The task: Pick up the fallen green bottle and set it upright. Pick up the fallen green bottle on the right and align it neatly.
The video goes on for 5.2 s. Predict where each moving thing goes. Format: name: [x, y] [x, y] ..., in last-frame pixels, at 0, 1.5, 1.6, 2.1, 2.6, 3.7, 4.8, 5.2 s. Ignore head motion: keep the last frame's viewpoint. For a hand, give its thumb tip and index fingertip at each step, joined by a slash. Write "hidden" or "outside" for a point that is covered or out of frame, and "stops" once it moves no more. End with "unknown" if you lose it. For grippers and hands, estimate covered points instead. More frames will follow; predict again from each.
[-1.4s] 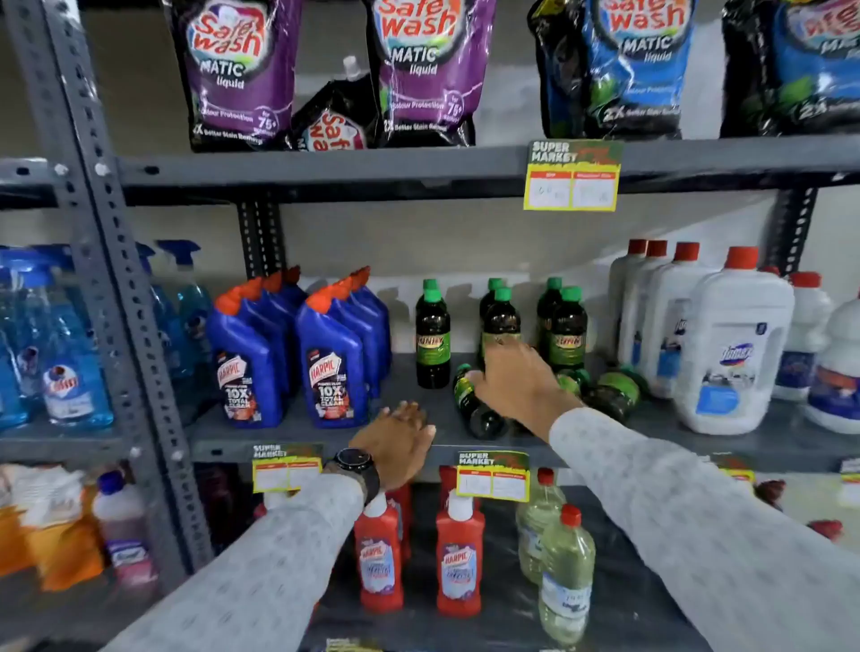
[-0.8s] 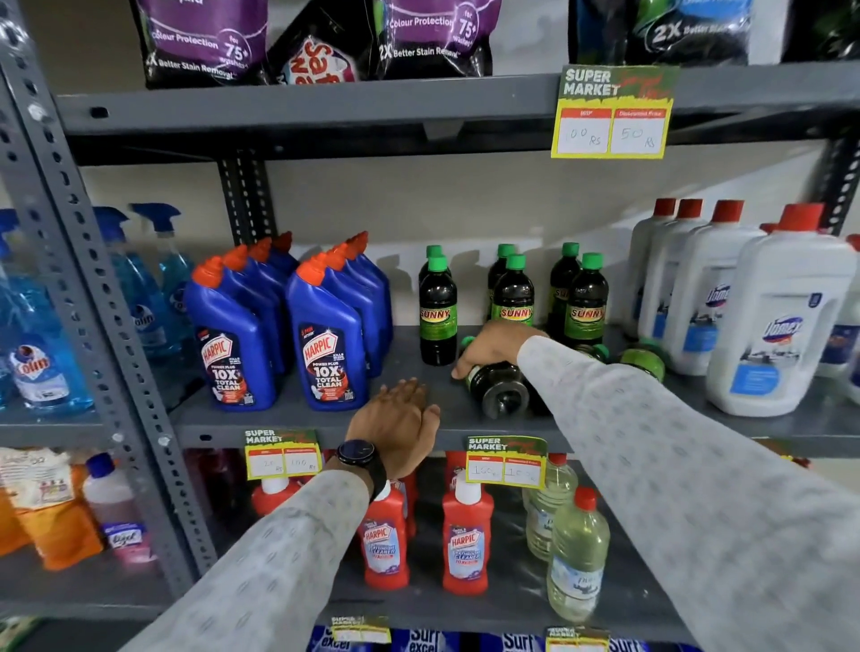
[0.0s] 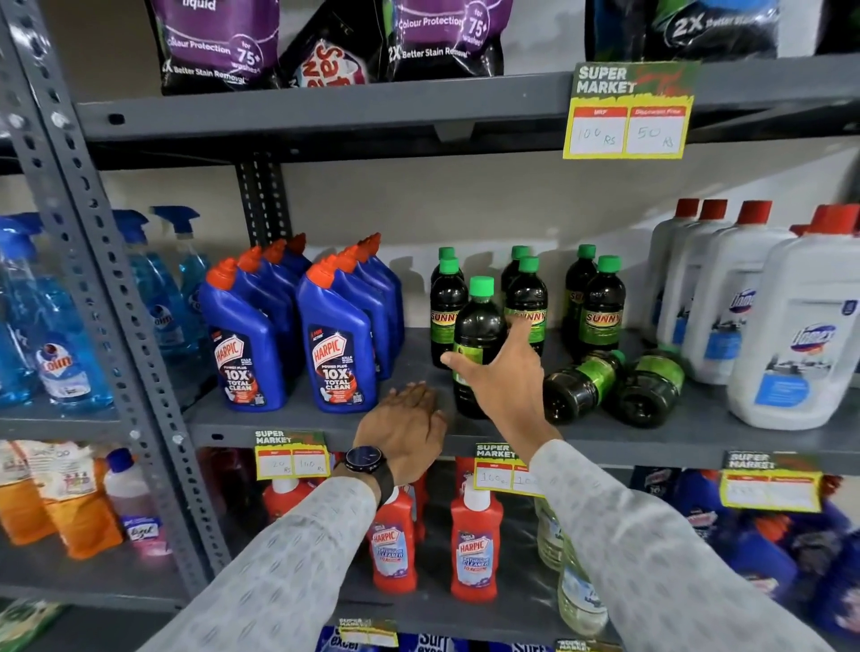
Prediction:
dark Sunny bottle with green cap and label: [582, 386] [582, 386] [582, 386] [582, 386] [589, 401] [580, 345] [563, 352] [561, 351]
right hand: [445, 356]/[495, 327] [458, 386]/[484, 344] [459, 388]/[489, 344] [444, 389]/[497, 350] [535, 351]/[594, 338] [546, 371]/[598, 319] [543, 398]/[576, 345] [536, 395]/[575, 344]

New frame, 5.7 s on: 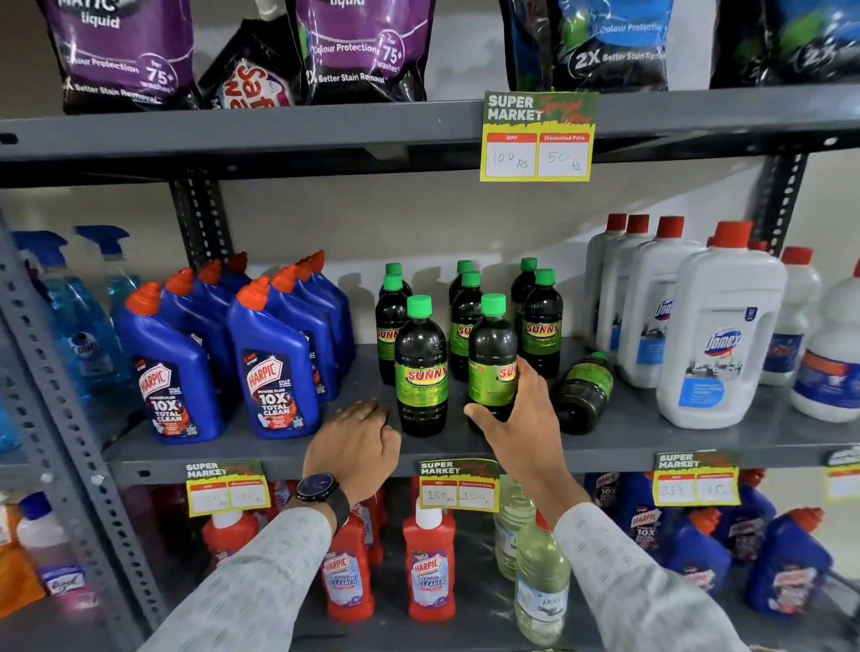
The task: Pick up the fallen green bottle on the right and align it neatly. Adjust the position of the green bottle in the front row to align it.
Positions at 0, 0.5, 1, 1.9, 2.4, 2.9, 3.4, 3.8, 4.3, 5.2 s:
dark Sunny bottle with green cap and label: [585, 391] [585, 391] [585, 391] [580, 400] [583, 332] [557, 362] [553, 361] [552, 361] [549, 360] [558, 361]
left hand: [386, 426]/[382, 413] [385, 426]/[383, 411] [386, 425]/[384, 408] [385, 426]/[381, 424] [388, 424]/[383, 419] [386, 424]/[382, 418] [389, 423]/[381, 421] [388, 424]/[381, 420] [389, 422]/[382, 417] [451, 411]/[400, 362]
right hand: [469, 406]/[515, 356] [477, 404]/[514, 357] [466, 407]/[510, 367] [554, 375]/[583, 385] [548, 361]/[589, 341] [528, 388]/[575, 360] [530, 396]/[566, 352] [545, 398]/[568, 347] [526, 400]/[557, 353] [480, 402]/[519, 356]

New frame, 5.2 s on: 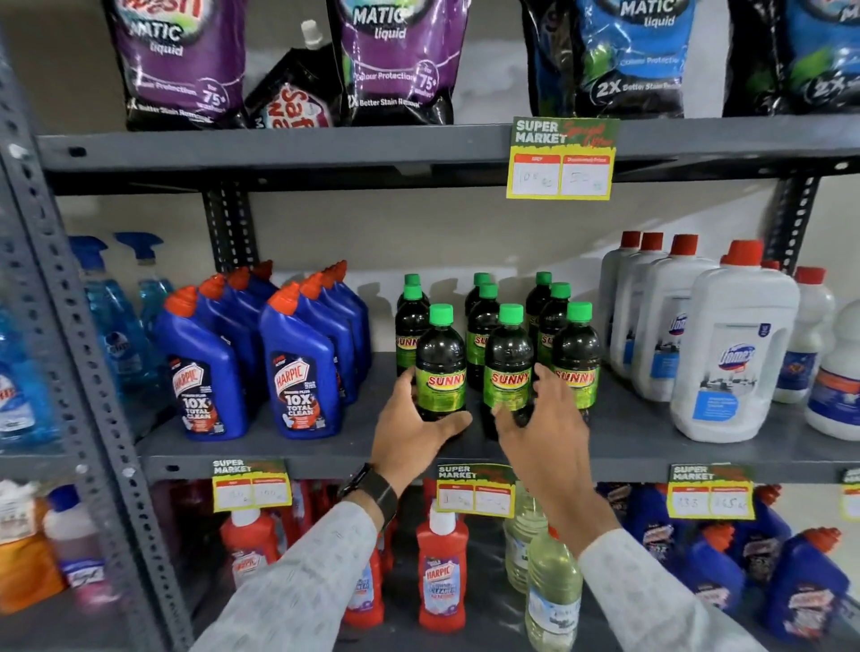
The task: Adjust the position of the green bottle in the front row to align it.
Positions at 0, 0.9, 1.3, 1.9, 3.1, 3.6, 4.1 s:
dark Sunny bottle with green cap and label: [439, 372] [411, 377] [407, 376] [410, 378] stops
dark Sunny bottle with green cap and label: [508, 372] [486, 374] [489, 374] [491, 376] [505, 376] stops
left hand: [470, 416]/[421, 368] [427, 423]/[390, 371] [425, 422]/[388, 370] [416, 424]/[376, 368] [532, 422]/[489, 371] stops
right hand: [498, 409]/[536, 365] [469, 416]/[506, 375] [470, 415]/[509, 376] [489, 415]/[535, 367] [563, 415]/[602, 370] [573, 415]/[615, 367] [569, 416]/[614, 366]

